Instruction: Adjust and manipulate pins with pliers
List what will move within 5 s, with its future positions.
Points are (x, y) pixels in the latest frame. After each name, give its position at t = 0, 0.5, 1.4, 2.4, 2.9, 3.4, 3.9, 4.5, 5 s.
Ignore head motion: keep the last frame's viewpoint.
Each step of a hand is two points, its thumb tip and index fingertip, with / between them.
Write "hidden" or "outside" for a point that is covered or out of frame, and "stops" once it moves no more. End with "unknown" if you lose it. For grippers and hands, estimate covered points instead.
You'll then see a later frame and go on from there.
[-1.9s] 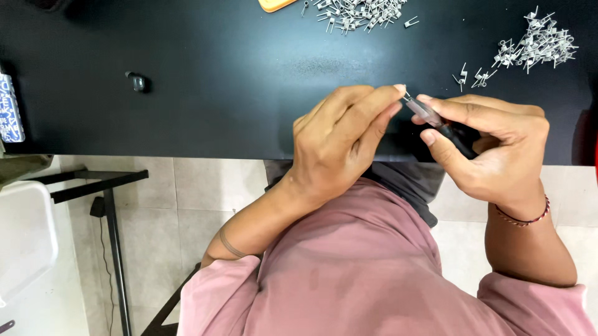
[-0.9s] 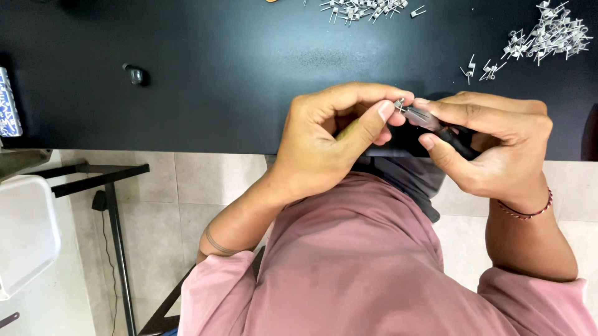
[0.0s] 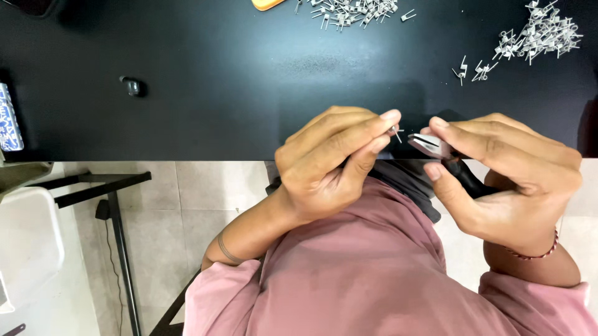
black-handled pliers: (448, 157) (454, 158) (467, 161) (462, 126) (453, 117) (438, 159) (435, 154) (432, 161) (426, 161)
wooden-handled awl with red collar: hidden hidden hidden (351, 142) (352, 141) (340, 130) stops
small metal spring pin: (396, 131) (405, 142) (410, 135) (404, 122) (413, 134) (390, 131) (395, 129) stops
left hand: (378, 135)/(386, 119) (395, 145)/(395, 135) (397, 145)/(402, 130) (395, 125)/(399, 115) (405, 136)/(411, 126) (380, 124)/(384, 122) (386, 123)/(392, 121) (382, 124)/(386, 122) (382, 122)/(387, 118)
right hand: (426, 150)/(438, 127) (432, 143)/(441, 129) (437, 165)/(442, 132) (438, 134)/(437, 115) (415, 136)/(428, 119) (418, 146)/(433, 124) (423, 135)/(425, 124) (417, 148)/(423, 132) (414, 148)/(428, 134)

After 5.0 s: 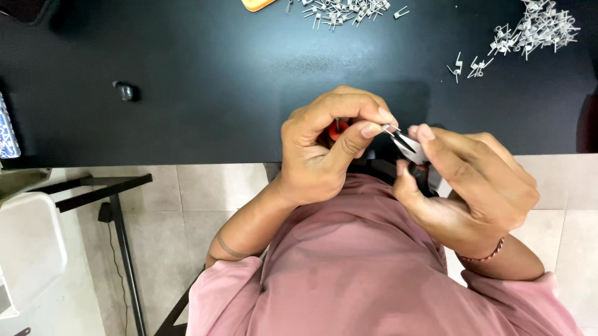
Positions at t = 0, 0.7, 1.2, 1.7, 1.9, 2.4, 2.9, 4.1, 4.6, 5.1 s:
black-handled pliers: (420, 161) (414, 124) (406, 101) (406, 101) (406, 101) (406, 101) (406, 101) (406, 101) (488, 84) (485, 79)
wooden-handled awl with red collar: (337, 131) (328, 132) (319, 139) (339, 151) (342, 152) (343, 147) (346, 139) (275, 98) (274, 101) (326, 113)
red-handled snips: outside outside outside outside (475, 188) (433, 179) (429, 171) outside stops
small metal spring pin: (389, 128) (379, 123) (364, 116) (387, 124) (388, 125) (389, 121) (390, 116) hidden hidden hidden
left hand: (375, 123)/(380, 118) (366, 121)/(371, 116) (351, 119)/(349, 113) (371, 127)/(370, 127) (372, 130)/(369, 130) (375, 123)/(371, 123) (377, 116)/(378, 115) (304, 84)/(297, 51) (305, 89)/(299, 57) (340, 115)/(354, 75)
right hand: (410, 147)/(423, 133) (396, 123)/(405, 94) unknown

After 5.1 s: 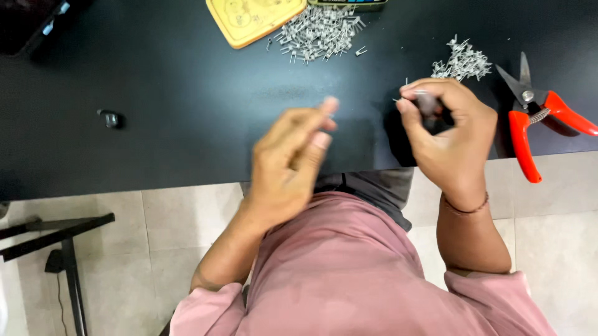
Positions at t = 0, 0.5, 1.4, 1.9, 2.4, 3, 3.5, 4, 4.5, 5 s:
black-handled pliers: (430, 105) (443, 136) (388, 135) (387, 132) (388, 132) (392, 132) (394, 134) (394, 141) (390, 143) (390, 150)
wooden-handled awl with red collar: (309, 136) (361, 146) (315, 139) (320, 125) (326, 112) hidden hidden (328, 164) hidden hidden
small metal spring pin: (400, 98) (388, 124) (348, 109) (346, 97) (346, 97) (354, 101) (361, 109) (358, 120) (356, 124) (353, 126)
left hand: (321, 137)/(330, 104) (375, 144)/(379, 130) (342, 124)/(346, 102) (337, 105)/(342, 92) (336, 108)/(341, 93) (343, 112)/(347, 99) (348, 117)/(354, 108) (341, 134)/(355, 122) (346, 129)/(359, 123) (342, 124)/(348, 118)
right hand: (405, 97)/(419, 107) (389, 125)/(401, 124) (365, 138)/(372, 112) (372, 134)/(372, 113) (374, 134)/(373, 113) (376, 134)/(376, 114) (376, 137)/(377, 116) (374, 144)/(374, 124) (372, 147)/(371, 127) (374, 153)/(373, 129)

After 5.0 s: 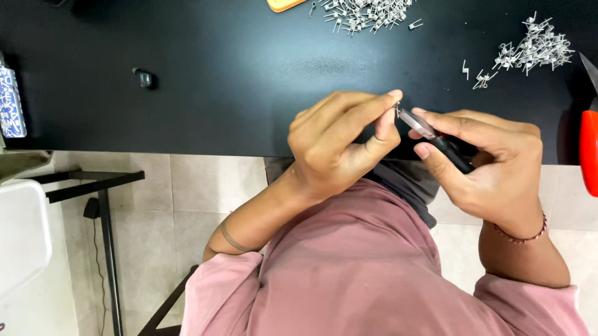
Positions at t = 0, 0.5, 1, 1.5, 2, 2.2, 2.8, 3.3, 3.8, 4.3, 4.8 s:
black-handled pliers: (435, 139) (456, 152) (452, 149) (450, 150) (445, 143) (441, 144) (440, 135) (443, 106) (444, 136) (427, 156) (428, 158)
wooden-handled awl with red collar: hidden hidden (368, 137) (360, 150) (343, 135) (349, 135) (348, 135) (355, 134) (347, 131) (341, 129) (343, 125)
small metal spring pin: (397, 108) (401, 123) (401, 127) (397, 136) (388, 115) (388, 125) (397, 116) (407, 114) (404, 132) (395, 130) (394, 124)
left hand: (386, 104)/(396, 97) (389, 125)/(394, 114) (397, 130)/(393, 120) (391, 140)/(389, 138) (379, 119)/(379, 113) (381, 122)/(384, 118) (388, 118)/(393, 115) (400, 117)/(403, 105) (397, 129)/(400, 125) (390, 125)/(393, 121) (389, 119)/(391, 115)
right hand: (415, 141)/(419, 113) (432, 142)/(450, 118) (427, 139)/(442, 119) (419, 145)/(429, 122) (418, 143)/(428, 117) (415, 141)/(425, 118) (414, 139)/(418, 107) (410, 118)/(425, 106) (418, 152)/(427, 128) (423, 138)/(428, 129) (422, 142)/(429, 129)

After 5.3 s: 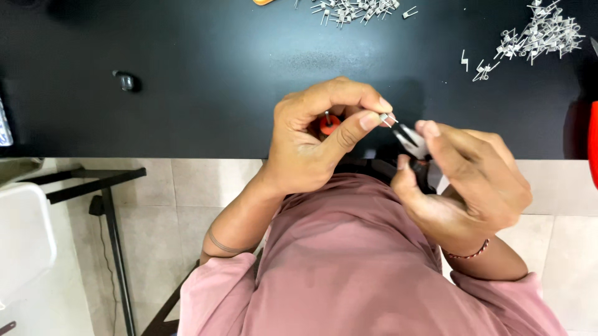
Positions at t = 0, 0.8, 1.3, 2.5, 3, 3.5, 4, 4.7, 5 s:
black-handled pliers: (422, 157) (506, 68) (515, 96) (425, 116) (427, 116) (432, 123) stops
wooden-handled awl with red collar: (328, 124) (327, 98) hidden hidden hidden (339, 117) (357, 120) (359, 121) (339, 127)
small metal spring pin: (464, 61) (464, 61) (451, 93) (386, 77) (383, 67) (386, 88) (388, 93) (388, 95) (390, 100)
left hand: (377, 116)/(382, 109) (338, 79)/(334, 32) (407, 128)/(421, 93) (373, 91)/(380, 69) (365, 77)/(378, 69) (373, 105)/(382, 87) (371, 111)/(385, 93) (369, 112)/(386, 96) (372, 105)/(399, 92)
right hand: (413, 145)/(428, 129) (489, 61)/(498, 78) (445, 91)/(466, 95) (407, 117)/(412, 88) (410, 115)/(414, 90) (414, 123)/(413, 98) stops

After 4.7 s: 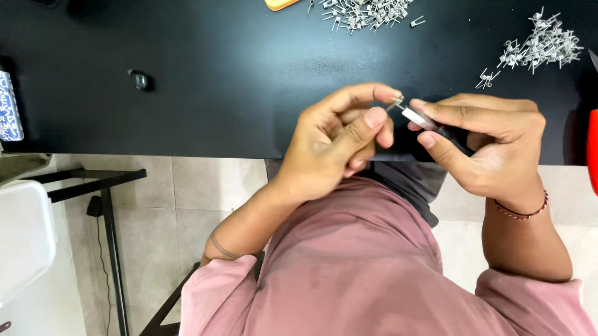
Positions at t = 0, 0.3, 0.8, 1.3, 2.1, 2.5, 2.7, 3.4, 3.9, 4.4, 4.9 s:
black-handled pliers: (436, 130) (436, 131) (432, 135) (457, 160) (460, 163) (458, 167) (461, 159) (441, 148) (449, 117) (452, 122) (439, 161)
wooden-handled awl with red collar: (370, 125) (350, 131) (351, 129) (359, 137) (374, 155) (369, 191) (362, 178) (350, 147) (345, 142) (351, 135) (347, 130)
small metal spring pin: (398, 101) (400, 106) (394, 110) (406, 129) (408, 147) (406, 161) (408, 146) (400, 132) (405, 120) (418, 136) (402, 131)
left hand: (380, 117)/(396, 102) (383, 110)/(409, 98) (387, 108)/(397, 101) (387, 133)/(397, 116) (407, 151)/(396, 143) (398, 160)/(401, 157) (392, 147)/(399, 130) (397, 133)/(398, 126) (395, 121)/(401, 120) (408, 134)/(416, 126) (392, 128)/(392, 122)
right hand: (416, 131)/(417, 107) (417, 131)/(419, 108) (411, 136)/(414, 111) (435, 151)/(450, 126) (434, 148)/(450, 133) (427, 162)/(437, 138) (431, 159)/(437, 132) (415, 148)/(421, 124) (437, 131)/(431, 109) (421, 140)/(433, 122) (423, 147)/(441, 132)

